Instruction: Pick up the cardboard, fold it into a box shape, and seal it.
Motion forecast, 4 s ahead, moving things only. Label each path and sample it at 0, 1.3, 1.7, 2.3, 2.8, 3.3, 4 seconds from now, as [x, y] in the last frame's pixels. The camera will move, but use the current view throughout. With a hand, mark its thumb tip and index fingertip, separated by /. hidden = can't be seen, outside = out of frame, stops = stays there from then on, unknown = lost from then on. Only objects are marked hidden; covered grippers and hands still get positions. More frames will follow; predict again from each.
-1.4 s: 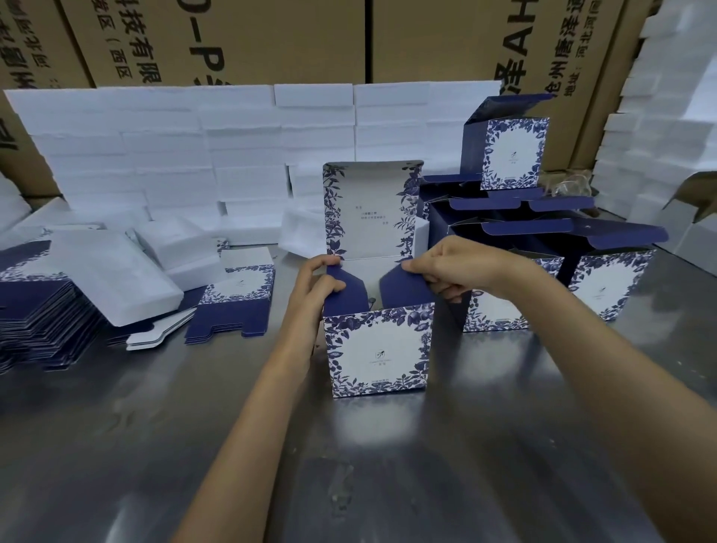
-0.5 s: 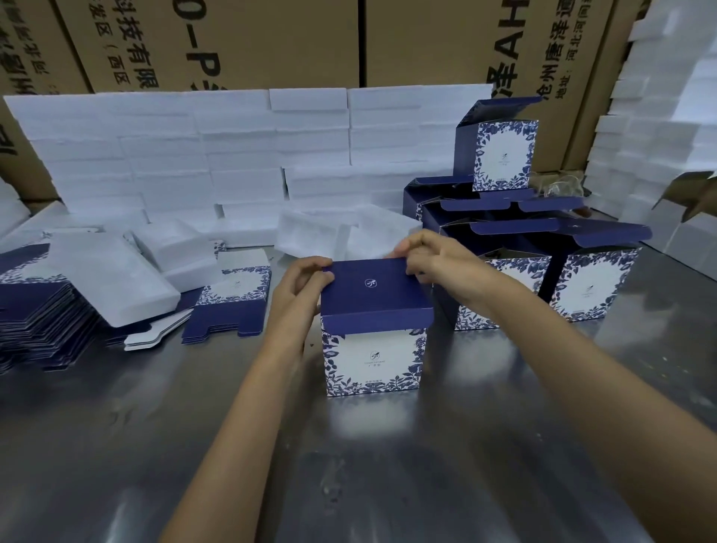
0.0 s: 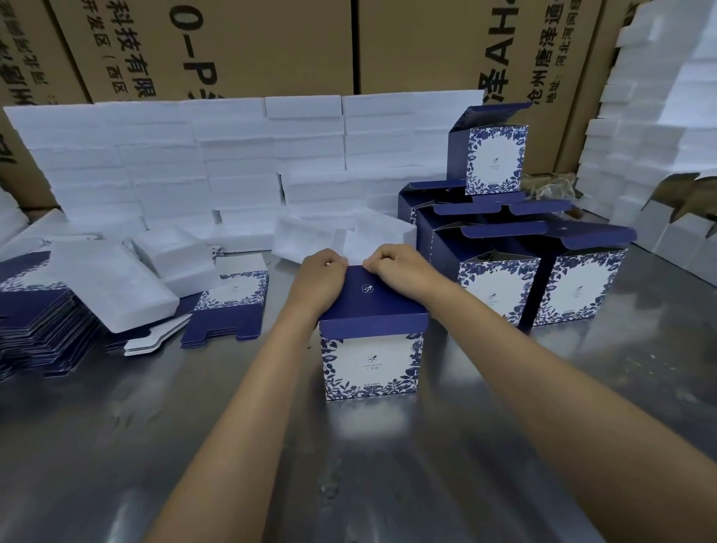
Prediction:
navy floral cardboard box: [372, 336] [377, 342] [376, 342] [386, 334] [385, 199] [433, 134] [438, 159]
left hand: [339, 260]/[350, 266] [370, 327]/[368, 308] [361, 333]/[364, 314] [366, 328]/[360, 284] [366, 237]/[334, 166] [418, 147]/[400, 103] [411, 182]/[396, 159]
right hand: [367, 262]/[365, 273] [372, 332]/[370, 315] [386, 331]/[382, 313] [428, 318]/[417, 295] [420, 220]/[417, 190] [452, 133]/[471, 107] [438, 185]/[437, 197]

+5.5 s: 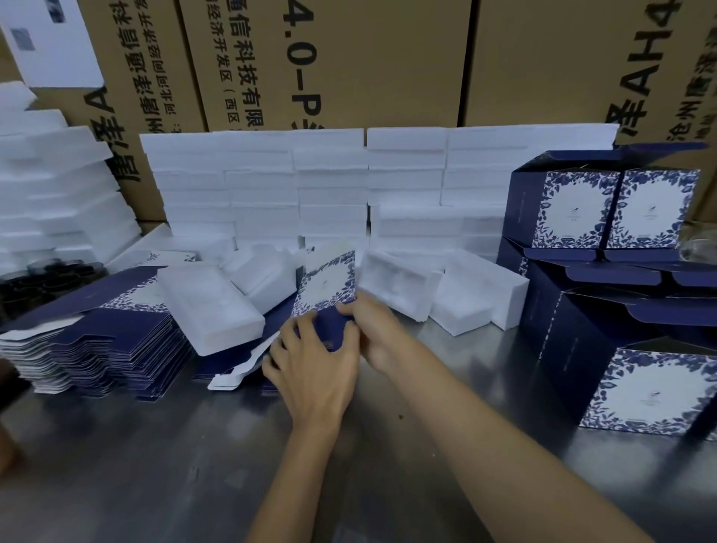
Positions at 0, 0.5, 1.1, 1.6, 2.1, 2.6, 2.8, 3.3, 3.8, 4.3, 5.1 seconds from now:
navy floral cardboard box: [319, 293] [417, 270] [425, 286] [475, 328] [441, 351] [443, 367] [442, 386] [445, 366] [462, 361] [451, 353] [428, 362]
left hand: [346, 323]/[314, 313] [371, 333]/[338, 314] [391, 361]/[368, 295] [406, 385]/[431, 346] [403, 368]/[384, 331] [383, 341]/[358, 324] [374, 331]/[372, 329] [363, 336]/[372, 353] [458, 415]/[444, 340] [464, 398]/[450, 331] [420, 375]/[425, 340]
right hand: [339, 315]/[332, 301] [487, 317]/[498, 299] [491, 356]/[484, 335] [517, 349]/[500, 339] [500, 381]/[484, 365] [508, 357]/[495, 347] [510, 361]/[494, 349] [520, 345]/[500, 340] [539, 337]/[507, 336] [504, 395]/[471, 351] [456, 406]/[486, 424]

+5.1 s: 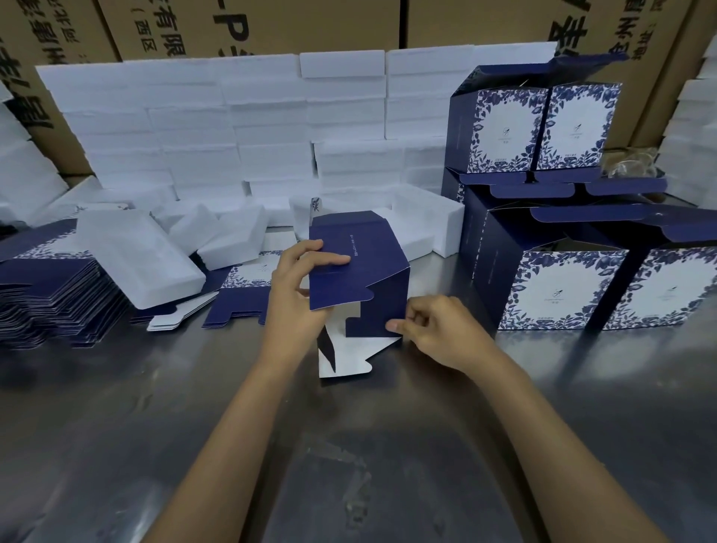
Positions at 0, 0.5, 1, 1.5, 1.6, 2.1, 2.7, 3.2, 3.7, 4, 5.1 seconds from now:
navy floral cardboard box: [361, 286] [360, 286] [363, 288] [369, 286] [369, 286] [369, 287] [363, 283] [354, 263] [351, 283] [348, 288] [369, 290]
left hand: [346, 293]/[347, 258] [348, 293]/[347, 259] [352, 292]/[352, 258] [372, 293]/[364, 252] [370, 284]/[367, 262] [359, 279]/[356, 264] [342, 272]/[341, 248] [289, 242]/[305, 264] [305, 251]/[311, 229] [357, 286]/[347, 260] [368, 287]/[368, 266]
right hand: [388, 323]/[414, 336] [390, 305]/[423, 322] [398, 256]/[405, 246] [378, 282]/[377, 258] [377, 283]/[377, 262] [376, 280]/[372, 265] [414, 252]/[418, 240] [425, 251]/[400, 249] [400, 291]/[381, 258] [383, 290]/[375, 258] [398, 283]/[389, 267]

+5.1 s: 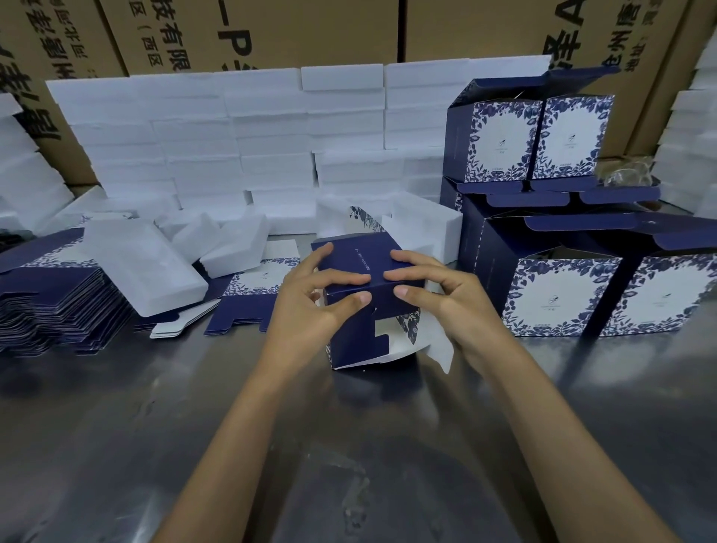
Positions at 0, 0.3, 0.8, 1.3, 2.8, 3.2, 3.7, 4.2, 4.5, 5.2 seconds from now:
navy floral cardboard box: [367, 298] [366, 297] [366, 288] [360, 284] [355, 268] [372, 307] [394, 310] [393, 316] [397, 314] [400, 318]
left hand: [367, 295]/[366, 274] [363, 292]/[366, 276] [403, 362]/[380, 304] [373, 319]/[373, 254] [350, 268]/[281, 233] [319, 242]/[326, 233] [362, 274]/[371, 270] [348, 260]/[357, 271] [356, 252]/[360, 264] [356, 259]/[352, 248]
right hand: [396, 290]/[387, 275] [407, 289]/[394, 271] [421, 296]/[406, 259] [386, 333]/[382, 284] [414, 285]/[404, 283] [429, 246]/[424, 245] [417, 287]/[429, 239] [424, 286]/[425, 238] [428, 283]/[429, 239] [428, 271]/[435, 283]

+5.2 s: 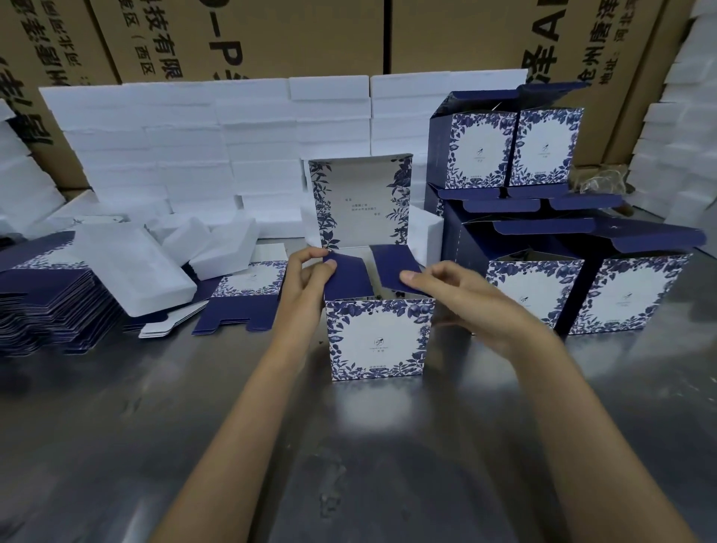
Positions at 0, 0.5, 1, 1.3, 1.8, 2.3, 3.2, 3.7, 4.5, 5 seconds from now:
navy floral cardboard box: [378, 317] [378, 323] [374, 330] [378, 331] [380, 332] [381, 334] [383, 336] [386, 345] [395, 343] [441, 179]
left hand: [336, 261]/[333, 251] [333, 268]/[334, 256] [334, 276]/[336, 262] [334, 272]/[320, 237] [330, 265]/[341, 260] [360, 249]/[363, 259] [334, 237]/[341, 239] [378, 331]/[367, 303] [369, 343]/[376, 316] [409, 160]/[389, 101]
right hand: [401, 272]/[411, 284] [406, 267]/[436, 288] [409, 263]/[437, 272] [408, 257]/[427, 266] [420, 257]/[411, 267] [370, 254]/[377, 269] [399, 232]/[401, 240] [382, 326]/[376, 302] [419, 335]/[415, 312] [485, 150]/[498, 113]

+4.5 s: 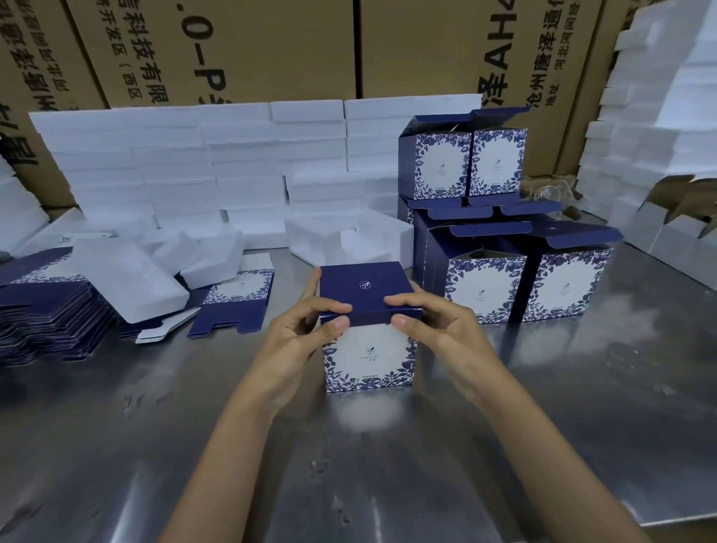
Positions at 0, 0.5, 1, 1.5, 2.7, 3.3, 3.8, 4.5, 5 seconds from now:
navy floral cardboard box: [369, 328] [395, 194] [526, 164] [525, 169] [517, 174] stops
navy floral cardboard box: [231, 297] [231, 297] [231, 297] [231, 297] [230, 289] [248, 255] [331, 216] [318, 223] [350, 249]
left hand: [347, 329]/[352, 306] [372, 178]/[354, 133] [518, 140]/[512, 123] [507, 160]/[493, 122] [258, 299]/[209, 294] [237, 279]/[222, 271] [282, 284]/[277, 276] [275, 280]/[261, 239] [273, 300]/[306, 252]
right hand: [389, 321]/[384, 301] [431, 169]/[441, 140] [560, 128]/[564, 119] [546, 185]/[548, 182] [264, 297]/[262, 306] [294, 257]/[288, 243] [377, 222]/[379, 204] [367, 265]/[361, 254] [369, 272]/[357, 268]

